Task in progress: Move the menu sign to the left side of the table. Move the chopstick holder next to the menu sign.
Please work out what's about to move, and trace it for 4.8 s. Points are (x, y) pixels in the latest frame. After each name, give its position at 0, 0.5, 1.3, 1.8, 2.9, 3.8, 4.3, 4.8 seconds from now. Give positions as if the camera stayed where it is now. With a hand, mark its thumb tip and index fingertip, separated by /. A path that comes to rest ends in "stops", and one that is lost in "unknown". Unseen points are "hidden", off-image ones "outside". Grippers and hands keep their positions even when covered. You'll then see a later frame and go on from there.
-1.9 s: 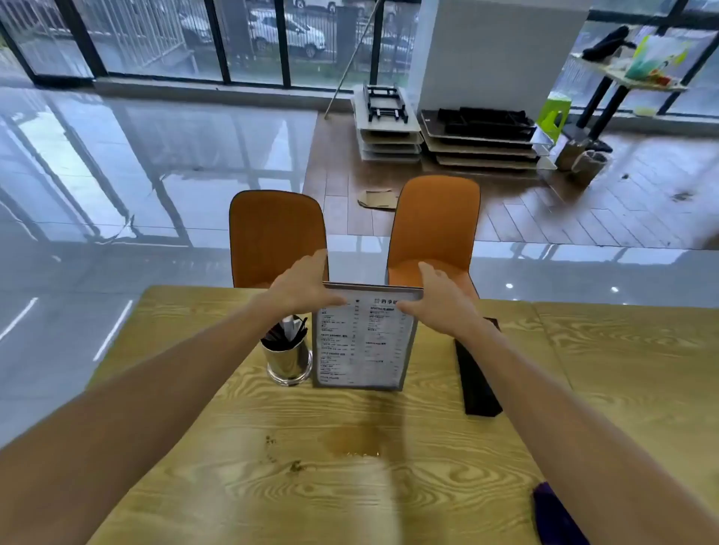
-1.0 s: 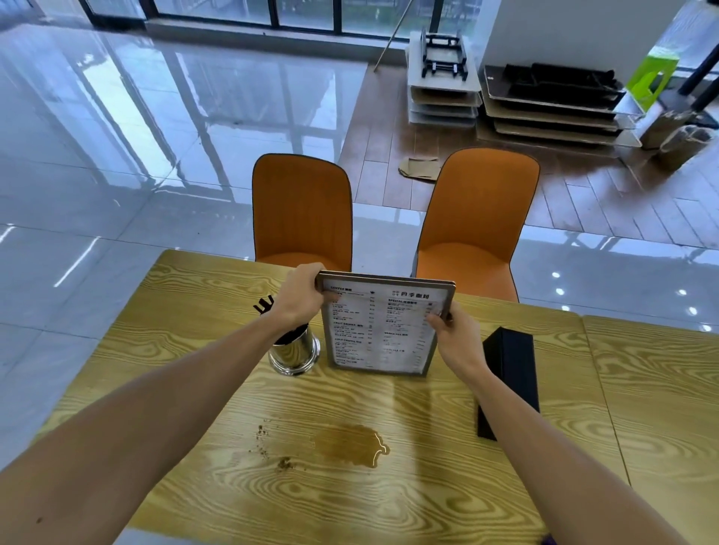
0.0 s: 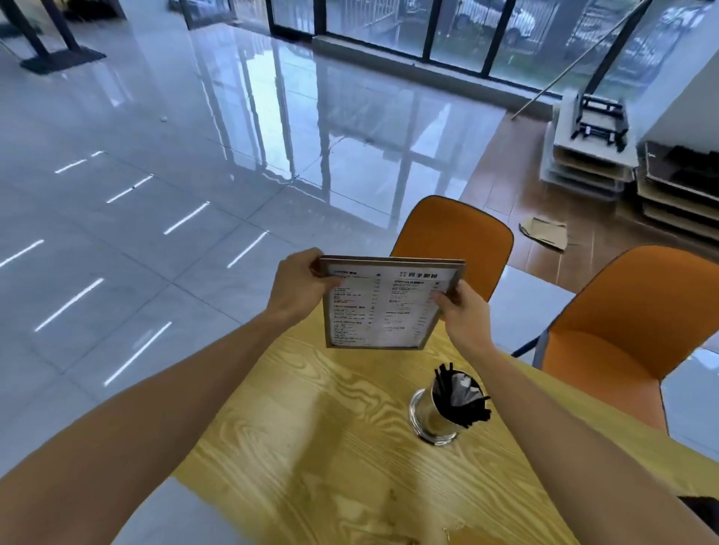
framed menu sign: (385, 305) (324, 296) (308, 282) (313, 276) stops
metal chopstick holder: (445, 409) (445, 409) (445, 409) (445, 409) (445, 409) (283, 374) (231, 368) (233, 368)
left hand: (339, 284)/(332, 278) (270, 278)/(261, 274) (255, 260)/(247, 256) (268, 246)/(241, 225) (454, 432)/(442, 377) (270, 387)/(265, 355) (210, 379)/(201, 349) (270, 420)/(256, 404)
right hand: (440, 294)/(438, 293) (360, 272)/(360, 270) (331, 239)/(332, 234) (340, 255)/(348, 243) (480, 443)/(494, 387) (277, 397)/(288, 352) (221, 386)/(235, 338) (286, 383)/(297, 350)

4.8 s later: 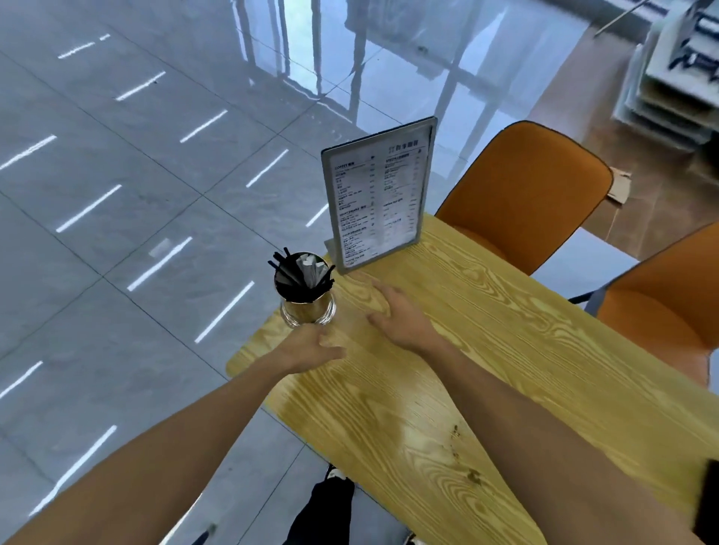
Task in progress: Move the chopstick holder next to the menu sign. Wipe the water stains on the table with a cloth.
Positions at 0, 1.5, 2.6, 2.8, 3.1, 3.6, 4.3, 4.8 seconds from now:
left hand: (349, 350)/(327, 332) outside outside (638, 523)/(650, 536) (681, 522)/(647, 505) (620, 531)/(613, 543) outside/(538, 542) outside
right hand: (366, 315)/(374, 282) outside outside outside outside outside outside outside

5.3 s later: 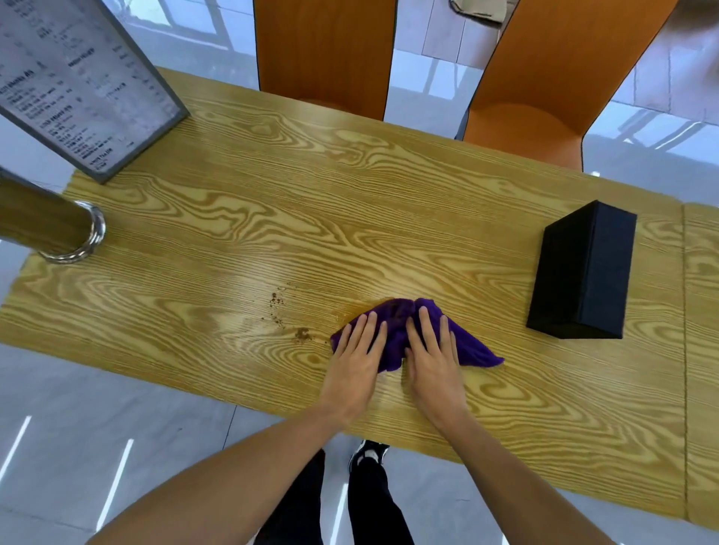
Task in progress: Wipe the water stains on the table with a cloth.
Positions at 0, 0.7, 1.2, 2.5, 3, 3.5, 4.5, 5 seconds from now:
purple cloth: (402, 331) (398, 271) (370, 255) (394, 307) (398, 251) (399, 340) (389, 286) (383, 284)
left hand: (365, 365)/(378, 320) (364, 293)/(376, 276) (343, 253)/(354, 239) (371, 322)/(384, 298) (378, 255)/(392, 239) (378, 352)/(393, 334) (369, 295)/(379, 287) (368, 303)/(376, 276)
right hand: (411, 353)/(414, 322) (408, 290)/(400, 272) (391, 268)/(390, 254) (411, 335)/(412, 306) (416, 277)/(414, 253) (414, 387)/(413, 350) (406, 309)/(402, 281) (401, 315)/(401, 286)

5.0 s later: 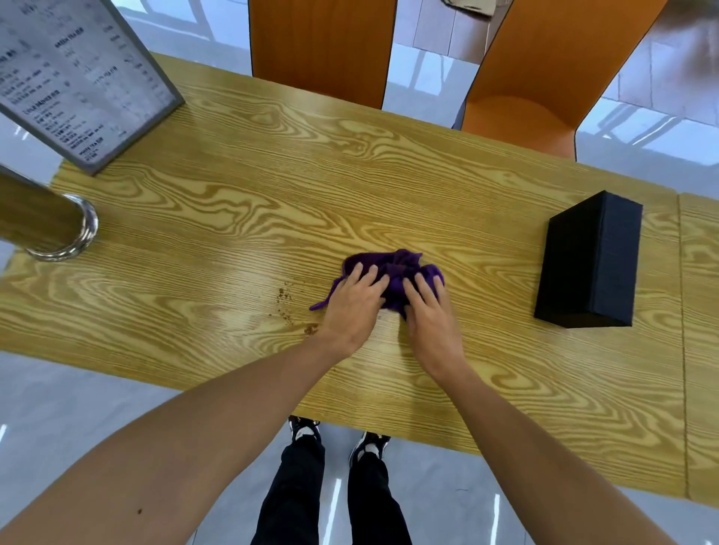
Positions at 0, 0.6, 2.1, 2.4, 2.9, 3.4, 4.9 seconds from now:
purple cloth: (392, 278) (400, 296) (290, 305) (320, 332) (359, 365) (302, 318) (365, 384)
left hand: (377, 297)/(384, 270) (374, 305)/(397, 281) (272, 320)/(274, 305) (303, 353)/(305, 337) (347, 386)/(347, 367) (274, 327)/(272, 306) (349, 392)/(353, 369)
right hand: (411, 309)/(410, 280) (413, 327)/(416, 303) (313, 308)/(289, 295) (340, 337)/(315, 325) (383, 369)/(358, 354) (337, 305)/(311, 296) (393, 375)/(361, 360)

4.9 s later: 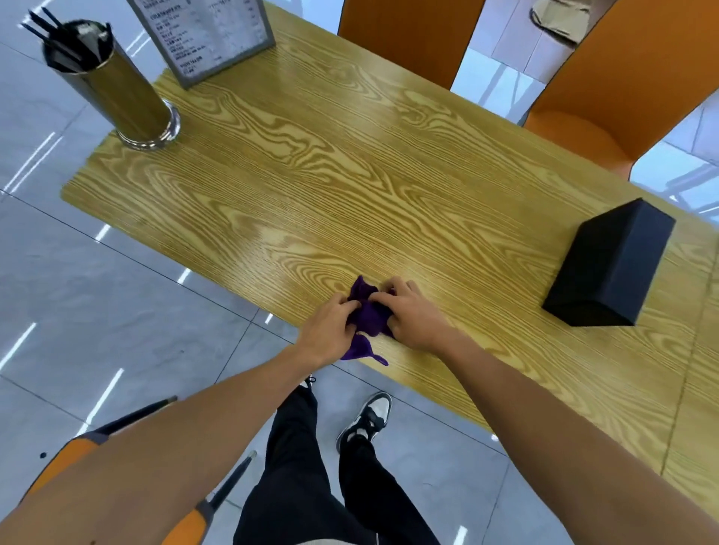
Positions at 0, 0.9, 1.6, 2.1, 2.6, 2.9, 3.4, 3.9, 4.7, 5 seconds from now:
purple cloth: (368, 319) (437, 391) (408, 306) (423, 334) (429, 360) (423, 367) (404, 361) (394, 283) (425, 403) (456, 422)
left hand: (352, 322)/(360, 305) (431, 393)/(437, 385) (390, 304)/(404, 287) (395, 326)/(415, 314) (392, 367)/(419, 338) (402, 381)/(422, 342) (395, 371)/(402, 360) (390, 283)/(393, 272) (421, 409)/(440, 393) (453, 423)/(457, 399)
right hand: (395, 317)/(370, 298) (458, 393)/(438, 383) (432, 319)/(424, 290) (457, 351)/(446, 328) (458, 406)/(462, 361) (429, 403)/(445, 370) (412, 380)/(414, 364) (409, 286)/(414, 276) (447, 411)/(442, 383) (475, 431)/(465, 407)

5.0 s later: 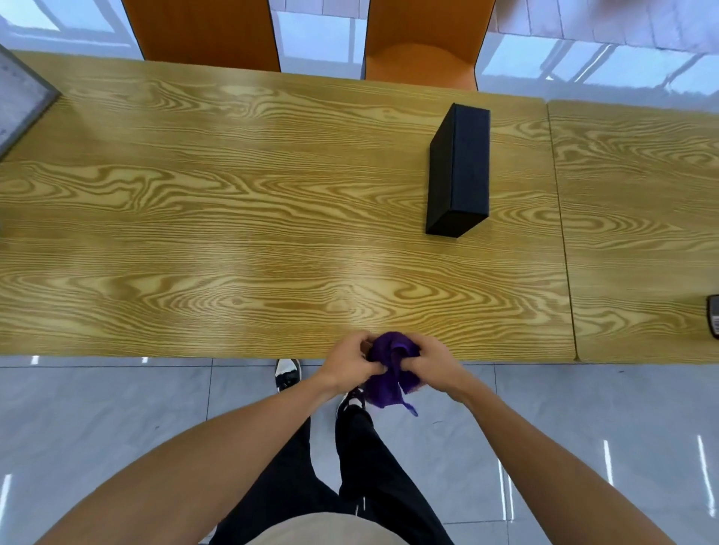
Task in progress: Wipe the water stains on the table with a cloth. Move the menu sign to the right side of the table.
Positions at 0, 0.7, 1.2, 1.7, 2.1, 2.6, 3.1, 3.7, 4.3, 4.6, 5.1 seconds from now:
framed menu sign: (19, 99) (19, 99) (19, 99) (19, 99) (19, 99) (19, 99) (19, 99) (54, 100) (172, 95) (262, 105) (350, 150)
purple cloth: (392, 367) (431, 307) (428, 308) (430, 317) stops
left hand: (385, 370)/(384, 348) (421, 313)/(422, 294) (417, 314)/(409, 298) (344, 275)/(325, 255) (203, 218)/(179, 200) outside outside outside outside (110, 53)/(98, 41) (253, 105)/(245, 88)
right hand: (406, 367)/(392, 351) (436, 325)/(448, 300) (427, 300)/(446, 271) (350, 267)/(362, 241) (220, 216)/(231, 178) outside outside outside (76, 17)/(105, 22) (213, 40)/(232, 40) (351, 111)/(365, 110)

